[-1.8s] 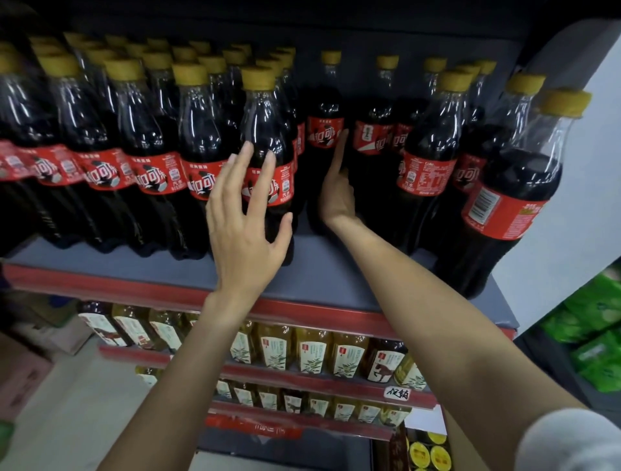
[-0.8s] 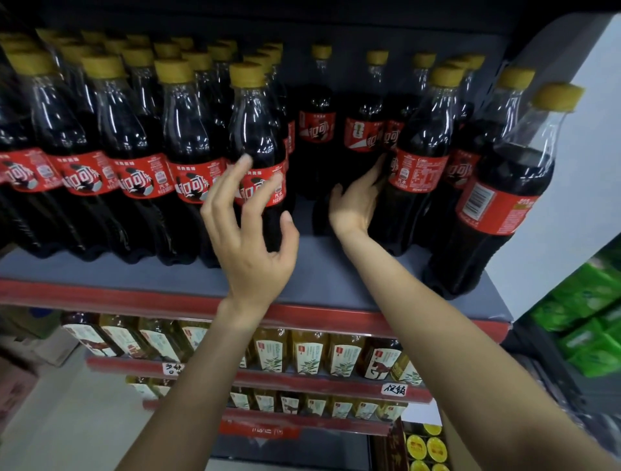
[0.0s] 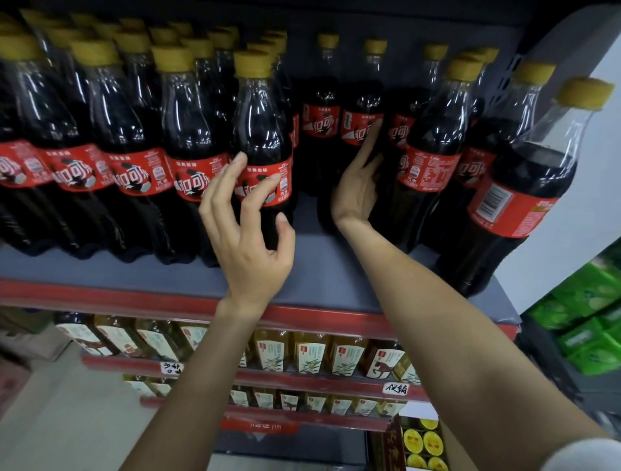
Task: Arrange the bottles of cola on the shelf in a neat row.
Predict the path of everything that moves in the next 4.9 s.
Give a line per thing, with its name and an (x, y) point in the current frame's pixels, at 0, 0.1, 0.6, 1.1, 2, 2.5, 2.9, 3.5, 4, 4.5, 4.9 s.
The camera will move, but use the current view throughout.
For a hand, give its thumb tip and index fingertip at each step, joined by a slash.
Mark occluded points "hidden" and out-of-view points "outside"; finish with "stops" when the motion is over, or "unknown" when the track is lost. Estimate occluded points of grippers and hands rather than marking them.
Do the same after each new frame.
cola bottle with yellow cap: (360, 130) (357, 132) (318, 139) (324, 141) (324, 141) hidden hidden hidden hidden hidden hidden
cola bottle with yellow cap: (427, 169) (427, 169) (427, 169) (427, 169) (337, 161) (330, 161) (336, 163) (336, 163) hidden hidden hidden
cola bottle with yellow cap: (510, 209) (510, 209) (510, 209) (510, 209) (510, 209) (510, 209) (505, 208) (357, 196) (324, 188) stops
left hand: (275, 206)/(272, 173) (275, 206)/(272, 174) (278, 205)/(274, 171) (380, 177)/(375, 145) (349, 192)/(318, 157) (358, 205)/(325, 167) (461, 207)/(470, 183) (347, 238)/(348, 192) (318, 247)/(309, 203) (308, 239)/(305, 205) (325, 247)/(311, 210)
right hand: (354, 174)/(385, 115) (357, 171)/(380, 115) (305, 182)/(344, 114) (396, 226)/(417, 188) (324, 198)/(369, 125) (341, 211)/(355, 147) (485, 259)/(531, 217) (339, 243)/(365, 186) (310, 235)/(347, 165) (314, 233)/(346, 161) (327, 231)/(361, 163)

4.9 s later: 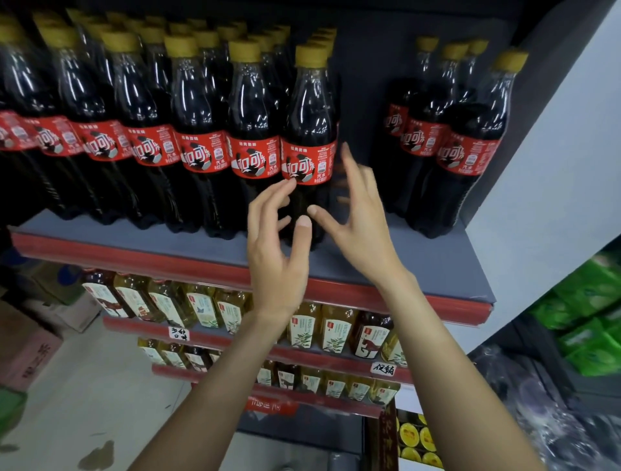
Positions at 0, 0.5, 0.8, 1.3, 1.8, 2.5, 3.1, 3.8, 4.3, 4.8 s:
cola bottle with yellow cap: (397, 120) (397, 120) (397, 120) (397, 119) (370, 112) (369, 113) hidden hidden hidden hidden
cola bottle with yellow cap: (423, 137) (423, 137) (423, 137) (423, 137) (423, 137) (426, 136) (380, 126) (401, 118) (401, 118) hidden
cola bottle with yellow cap: (467, 153) (467, 153) (467, 153) (467, 153) (467, 153) (467, 154) (467, 154) (401, 149) (362, 145) (359, 145)
left hand: (304, 211)/(294, 180) (416, 174)/(390, 122) (387, 145)/(367, 109) (404, 149)/(382, 98) (367, 142)/(352, 94) (425, 174)/(402, 117) (374, 158)/(343, 109) (385, 183)/(379, 141) (321, 188)/(306, 140) (319, 194)/(307, 140)
right hand: (313, 204)/(346, 143) (451, 192)/(513, 147) (427, 191)/(508, 133) (430, 191)/(513, 127) (431, 191)/(508, 130) (432, 193)/(514, 124) (431, 195)/(512, 123) (374, 190)/(431, 119) (341, 193)/(394, 140) (336, 200)/(378, 143)

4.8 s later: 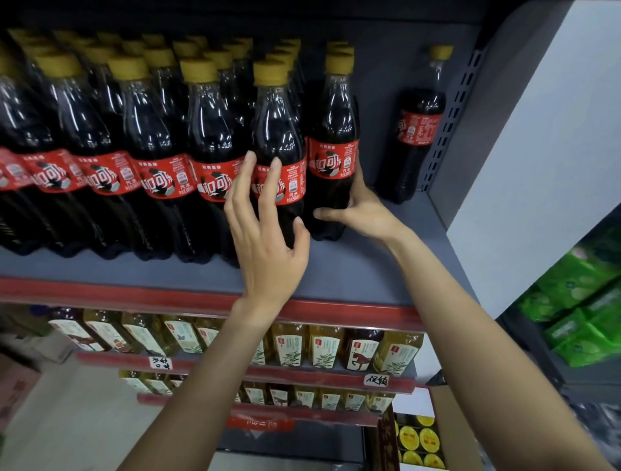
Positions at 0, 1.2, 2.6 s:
cola bottle with yellow cap: (418, 128) (417, 145) (335, 183)
left hand: (293, 212)/(274, 160) (296, 207)/(261, 166) (297, 227)/(265, 172)
right hand: (313, 215)/(352, 153) (390, 189)/(448, 116) (325, 233)/(377, 160)

